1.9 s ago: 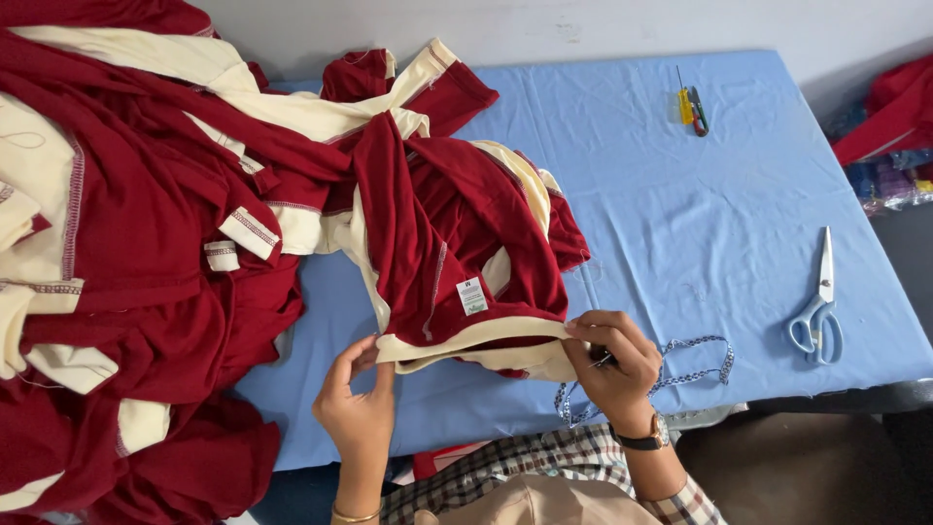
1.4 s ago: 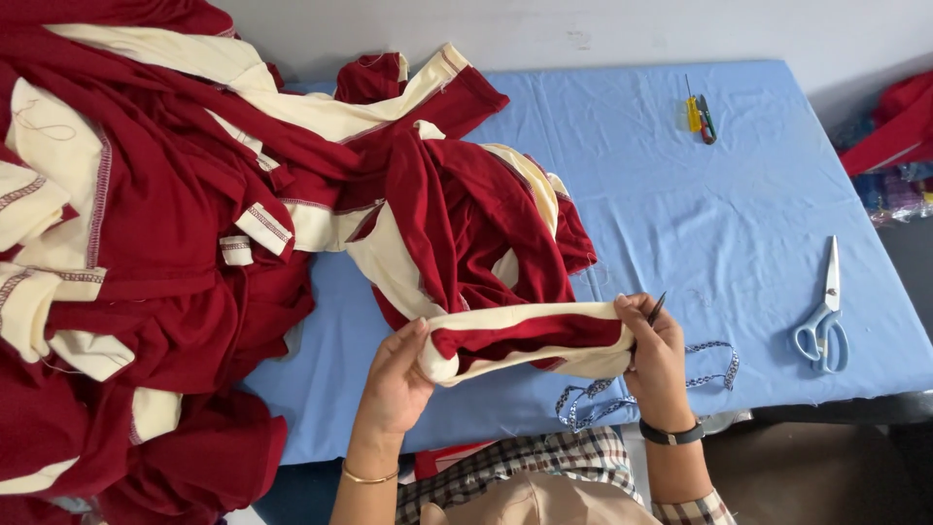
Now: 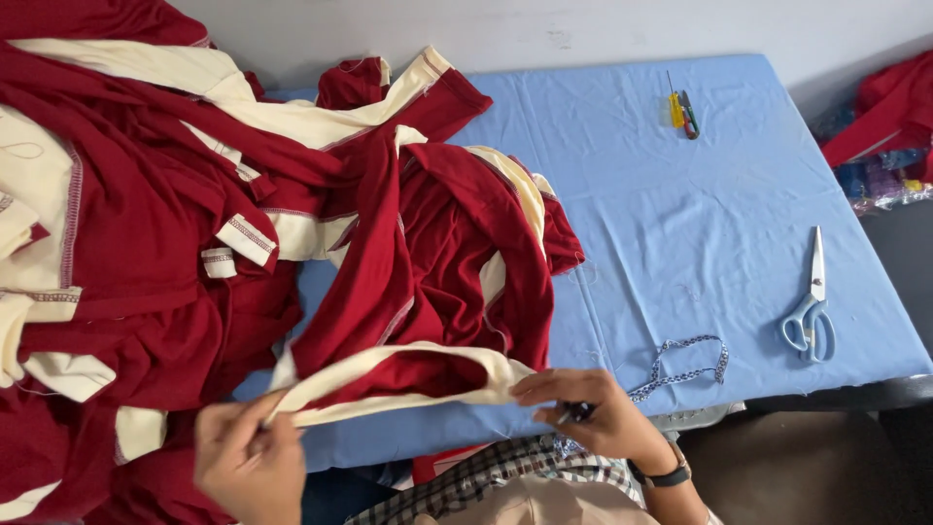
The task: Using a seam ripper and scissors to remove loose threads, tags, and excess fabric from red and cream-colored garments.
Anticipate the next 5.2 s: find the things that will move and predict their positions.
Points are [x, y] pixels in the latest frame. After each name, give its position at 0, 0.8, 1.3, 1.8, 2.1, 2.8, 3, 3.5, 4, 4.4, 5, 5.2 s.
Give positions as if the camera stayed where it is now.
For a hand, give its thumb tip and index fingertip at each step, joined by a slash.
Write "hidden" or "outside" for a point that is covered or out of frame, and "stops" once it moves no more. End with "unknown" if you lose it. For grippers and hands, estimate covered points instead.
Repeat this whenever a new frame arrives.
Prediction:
red and cream garment: [437, 284] [394, 290] [363, 336] [324, 365] [384, 368] [411, 357] [421, 352] [387, 340] [381, 338] [379, 337] [383, 344] [386, 348]
thread snips on a patterned lanyard: [577, 413] [583, 247] [542, 237] [538, 215] [706, 300] [632, 418] [616, 443] [637, 368] [597, 357] [607, 378] [559, 427] [553, 442]
left hand: [270, 407]/[279, 391] [392, 438]/[376, 451] unknown
right hand: [538, 406]/[519, 397] [560, 239]/[558, 237] [511, 230]/[514, 223] [512, 221]/[516, 231] [673, 294]/[670, 304] [649, 493]/[653, 505] [582, 456]/[589, 457] [612, 368]/[626, 372] [568, 360]/[573, 350] [576, 372]/[566, 375] [521, 431]/[520, 435] [512, 441]/[508, 449]

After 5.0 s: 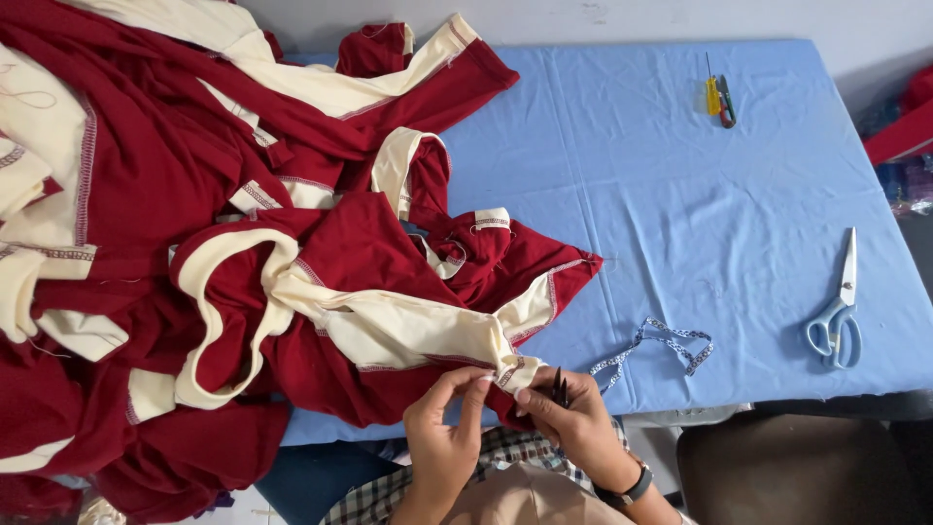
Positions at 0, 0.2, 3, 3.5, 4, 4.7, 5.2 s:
red and cream garment: [386, 299] [389, 302] hidden [386, 372] [528, 194] [503, 242] [498, 230]
thread snips on a patterned lanyard: [558, 391] [551, 404] [629, 323] [787, 382] [645, 267] [661, 175] [624, 183]
large scissors with light blue handles: [844, 302] [844, 302] [844, 302] [844, 302] [844, 302] [844, 302] [843, 281]
left hand: [484, 382]/[489, 375] [459, 387]/[468, 384] unknown
right hand: [520, 393]/[518, 397] [510, 401]/[506, 408] [612, 342]/[613, 349] [748, 416]/[712, 398] [599, 253]/[599, 254] [660, 182]/[674, 154] [795, 300]/[834, 302]

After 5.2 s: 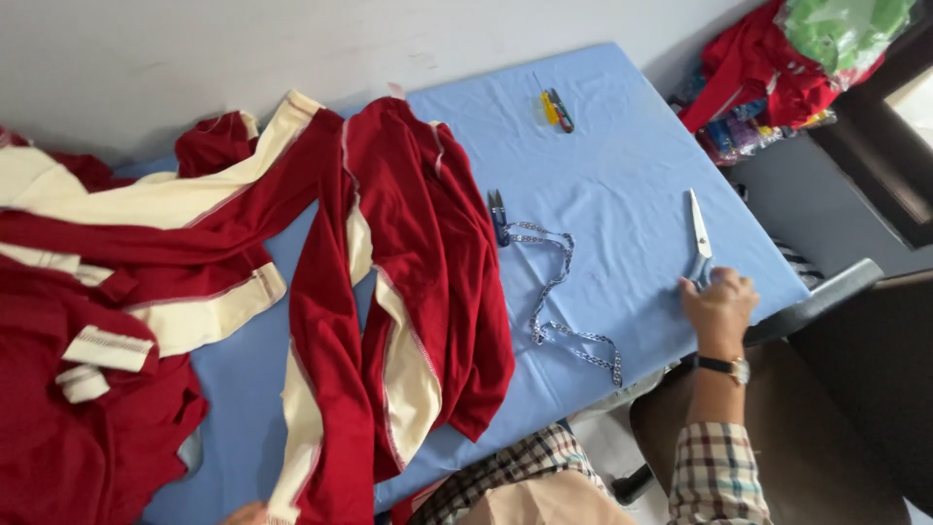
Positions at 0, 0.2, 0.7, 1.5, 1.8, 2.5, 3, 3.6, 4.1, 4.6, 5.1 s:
red and cream garment: [385, 306] [370, 308] [382, 318] [388, 309] [382, 316] [407, 299] [408, 293] [400, 301] [395, 303] [393, 307] [390, 310]
large scissors with light blue handles: [703, 251] [693, 248] [716, 269] [438, 374] [413, 403] [508, 318] [500, 323] [498, 328] [507, 337] [485, 370] [453, 406]
right hand: [675, 277]/[704, 268] [688, 284]/[714, 287] [713, 288]/[710, 294] [442, 446]/[451, 411] [437, 468]/[438, 429] [496, 399]/[504, 376] [495, 391]/[500, 357] [489, 400]/[496, 369] [486, 415]/[497, 384] [456, 456]/[483, 413] [424, 508]/[447, 443]

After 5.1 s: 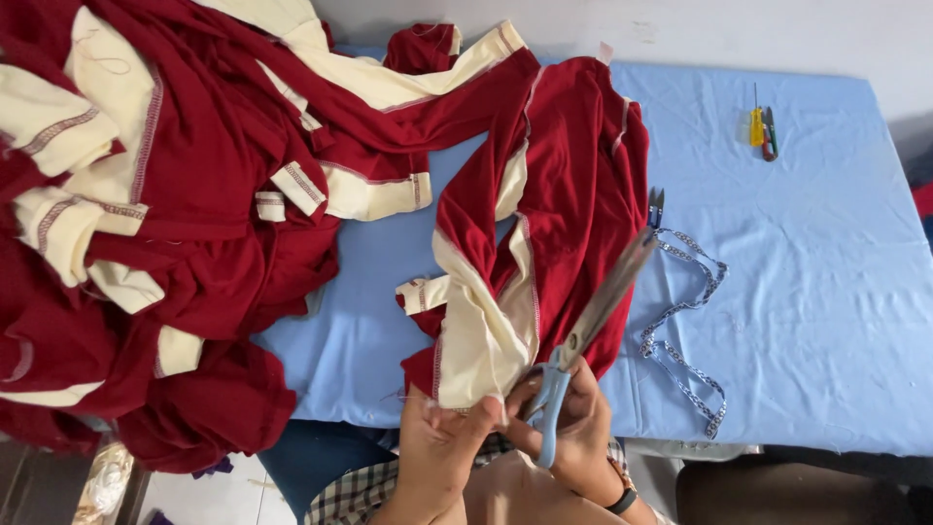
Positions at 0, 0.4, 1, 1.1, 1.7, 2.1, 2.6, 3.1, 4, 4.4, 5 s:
large scissors with light blue handles: [574, 347] [531, 329] [567, 347] [576, 349] [532, 363] [538, 394] [549, 398] [555, 398] [553, 403] [544, 408] [540, 409]
left hand: [491, 397]/[462, 355] [482, 424]/[476, 397] [434, 359]/[412, 326] [445, 350]/[420, 306] [441, 352]/[429, 336] [433, 358]/[417, 299] [442, 366]/[420, 312] [449, 368]/[423, 312] [461, 363]/[458, 343] [471, 366]/[470, 344] [478, 368]/[483, 350]
right hand: [500, 423]/[540, 381] [504, 408]/[528, 370] [495, 412]/[528, 381] [497, 408]/[528, 383] [503, 435]/[532, 407] [540, 455]/[570, 431] [563, 440]/[592, 424] [571, 439]/[599, 426] [562, 441]/[593, 435] [546, 453]/[581, 447] [538, 456]/[571, 446]

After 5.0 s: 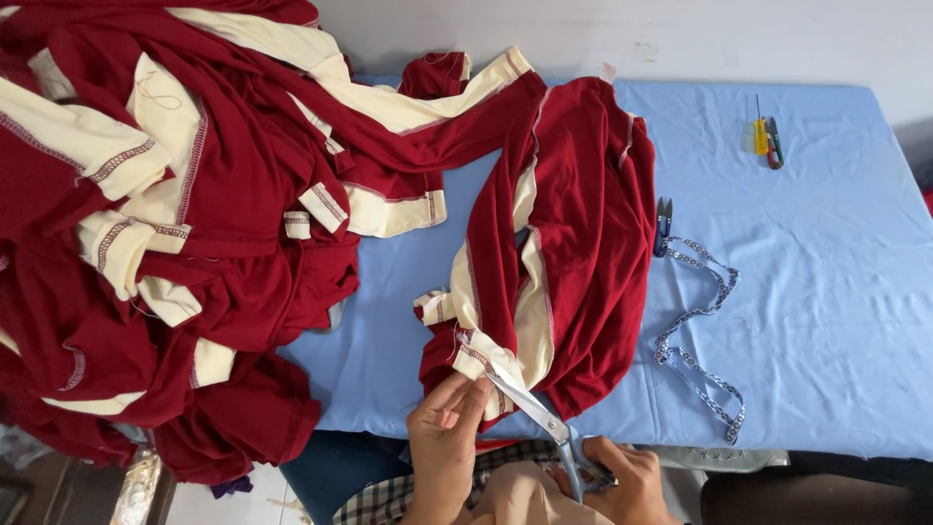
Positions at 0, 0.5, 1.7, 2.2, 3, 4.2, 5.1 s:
left hand: [487, 383]/[492, 365] [488, 386]/[499, 375] [484, 393]/[465, 430] [485, 395]/[488, 411] [481, 393]/[467, 428] [481, 394]/[463, 432] [475, 395]/[477, 420]
right hand: [550, 472]/[583, 462] [549, 464]/[581, 457] [544, 462]/[575, 459] [549, 456]/[577, 457] [539, 466]/[573, 459] [548, 462]/[582, 454] [563, 456]/[585, 457]

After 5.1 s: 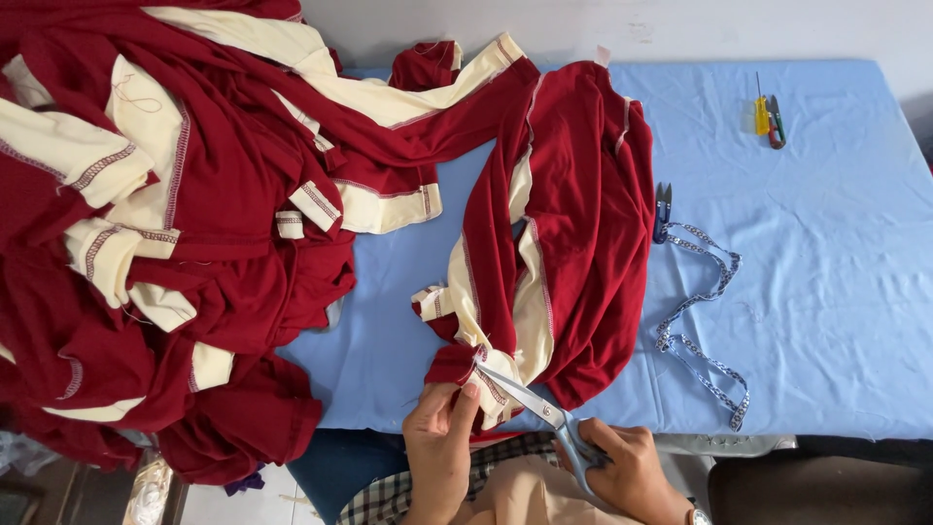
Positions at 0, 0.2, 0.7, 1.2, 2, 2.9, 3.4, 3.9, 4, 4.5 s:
left hand: [474, 388]/[476, 413] [474, 392]/[473, 419] [475, 403]/[480, 410] [476, 405]/[481, 408] [476, 405]/[480, 368] [483, 406]/[484, 360] [482, 401]/[486, 364] [490, 410]/[491, 413] [490, 410]/[492, 410] [479, 402]/[490, 393]
right hand: [565, 446]/[587, 446] [547, 459]/[582, 452] [545, 454]/[581, 445] [552, 449]/[582, 444] [541, 455]/[576, 452] [550, 453]/[583, 450] [546, 471]/[580, 461] [542, 464]/[577, 455] [542, 464]/[577, 454] [540, 477]/[578, 464]

